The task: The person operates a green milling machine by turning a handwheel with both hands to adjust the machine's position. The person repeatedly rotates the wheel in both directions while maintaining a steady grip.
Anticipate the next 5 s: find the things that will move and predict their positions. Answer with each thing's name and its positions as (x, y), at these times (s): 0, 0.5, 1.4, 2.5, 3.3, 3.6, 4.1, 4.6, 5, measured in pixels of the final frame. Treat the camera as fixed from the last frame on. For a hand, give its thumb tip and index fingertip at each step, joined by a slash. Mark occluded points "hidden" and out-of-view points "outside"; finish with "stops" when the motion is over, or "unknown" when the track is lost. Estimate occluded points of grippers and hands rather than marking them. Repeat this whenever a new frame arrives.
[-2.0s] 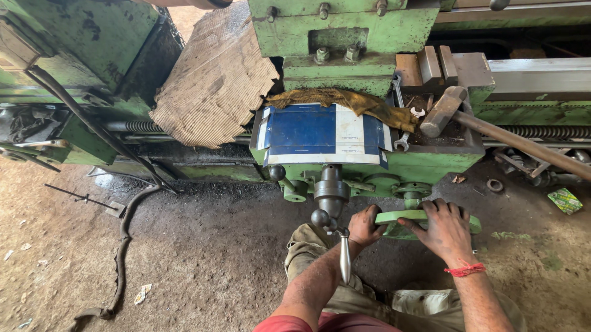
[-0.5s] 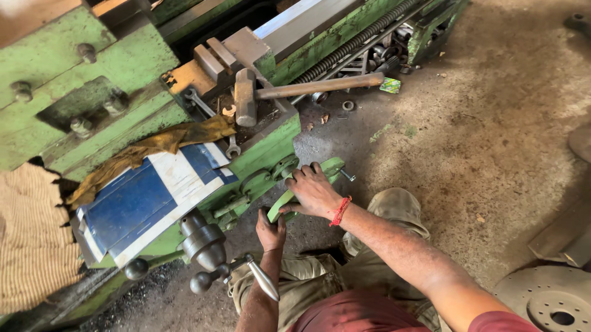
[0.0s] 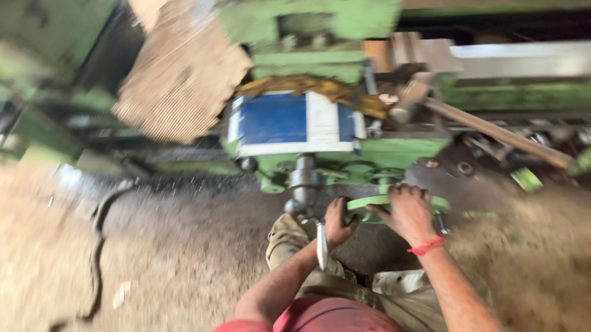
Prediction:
left hand: (356, 218)/(351, 202) (368, 210)/(363, 198) (369, 212)/(363, 198) (366, 212)/(361, 199) (356, 216)/(352, 203) (354, 215)/(350, 203) (352, 214)/(348, 203) stops
right hand: (368, 209)/(394, 194) (370, 209)/(394, 191) (368, 210)/(393, 190) (364, 209)/(390, 193) (355, 213)/(378, 198) (352, 215)/(375, 200) (352, 214)/(370, 197) stops

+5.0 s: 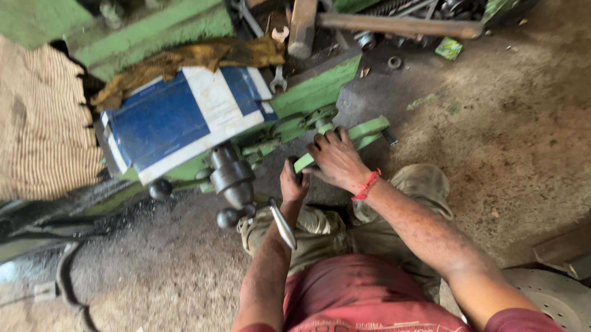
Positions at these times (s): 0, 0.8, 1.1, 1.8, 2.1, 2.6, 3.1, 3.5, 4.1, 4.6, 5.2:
left hand: (306, 167)/(297, 158) (317, 166)/(301, 149) (313, 155)/(307, 147) (313, 154)/(306, 149) (314, 153)/(306, 150) (314, 153)/(306, 150) (312, 155)/(305, 152) (313, 156)/(304, 152) stops
right hand: (306, 173)/(313, 147) (316, 162)/(331, 134) (315, 163)/(331, 135) (335, 151)/(347, 123) (331, 153)/(346, 122) (330, 154)/(346, 123) (330, 155)/(345, 124) (329, 156)/(343, 124) (330, 158)/(344, 127) stops

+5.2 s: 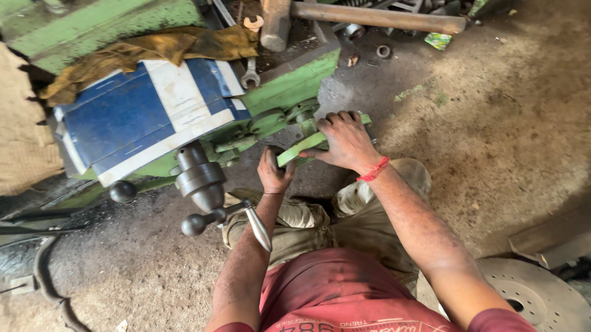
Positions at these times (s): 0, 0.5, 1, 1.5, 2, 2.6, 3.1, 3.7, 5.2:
green handwheel: (323, 141) (325, 138) (326, 136) (326, 137) (324, 139) (319, 143) (307, 144) (305, 144) (326, 138)
left hand: (292, 157)/(281, 153) (293, 156)/(282, 151) (295, 154)/(284, 150) (295, 153)/(283, 150) (294, 155)/(280, 151) (287, 158)/(276, 154) (277, 160)/(266, 152) (275, 156)/(261, 152) (291, 159)/(271, 150)
right hand: (303, 159)/(323, 127) (305, 156)/(322, 123) (306, 153)/(324, 124) (304, 153)/(322, 124) (301, 157)/(317, 125) (293, 162)/(313, 131) (283, 165)/(303, 129) (278, 166)/(298, 130) (297, 164)/(316, 132)

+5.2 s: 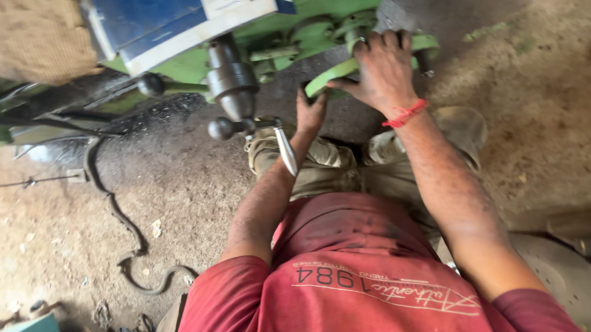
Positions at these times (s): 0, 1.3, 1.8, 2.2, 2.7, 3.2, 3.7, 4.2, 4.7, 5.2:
green handwheel: (371, 65) (359, 75) (369, 65) (369, 67) (371, 65) (372, 66) (373, 62) (370, 68) (373, 61) (374, 59)
left hand: (327, 85)/(306, 75) (328, 89)/(320, 80) (328, 88)/(321, 80) (327, 89)/(320, 82) (328, 86)/(321, 81) (327, 87)/(319, 79) (327, 86)/(320, 75) (325, 87)/(318, 77) (328, 78)/(319, 67) (330, 81)/(318, 67)

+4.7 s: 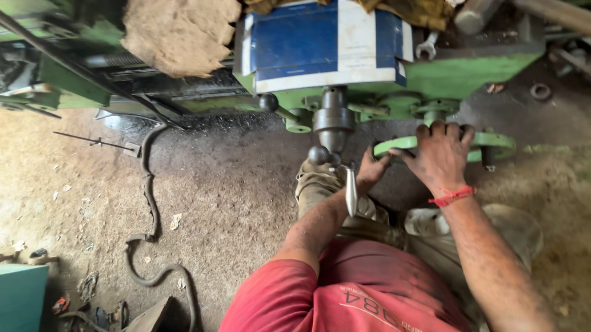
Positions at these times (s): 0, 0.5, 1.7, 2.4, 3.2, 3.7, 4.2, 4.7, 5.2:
right hand: (393, 153)/(424, 133) (393, 151)/(424, 133) (420, 150)/(447, 126) (414, 152)/(443, 127) (410, 152)/(440, 131) (408, 151)/(438, 130) (406, 151)/(437, 131) (405, 149)/(433, 126) (405, 148)/(432, 126)

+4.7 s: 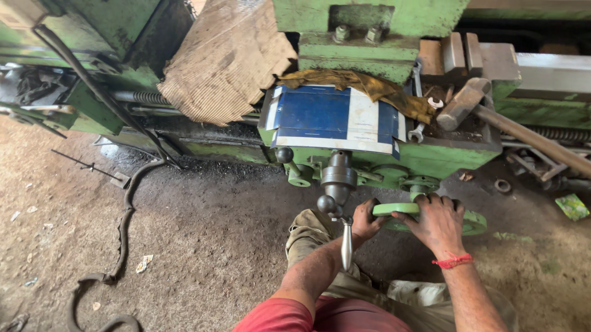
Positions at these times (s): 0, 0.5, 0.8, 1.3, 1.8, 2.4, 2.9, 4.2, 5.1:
left hand: (388, 216)/(379, 208) (388, 214)/(381, 207) (388, 214)/(379, 207) (391, 214)/(382, 204) (395, 214)/(390, 203) (399, 220)/(396, 202) (401, 220)/(397, 203) (397, 217)/(394, 202) (387, 222)/(383, 207)
right hand: (394, 217)/(418, 201) (394, 217)/(416, 200) (393, 215)/(414, 199) (390, 212)/(412, 196) (390, 213)/(414, 198) (395, 215)/(416, 201) (396, 215)/(415, 203) (395, 217)/(407, 202) (382, 213)/(398, 196)

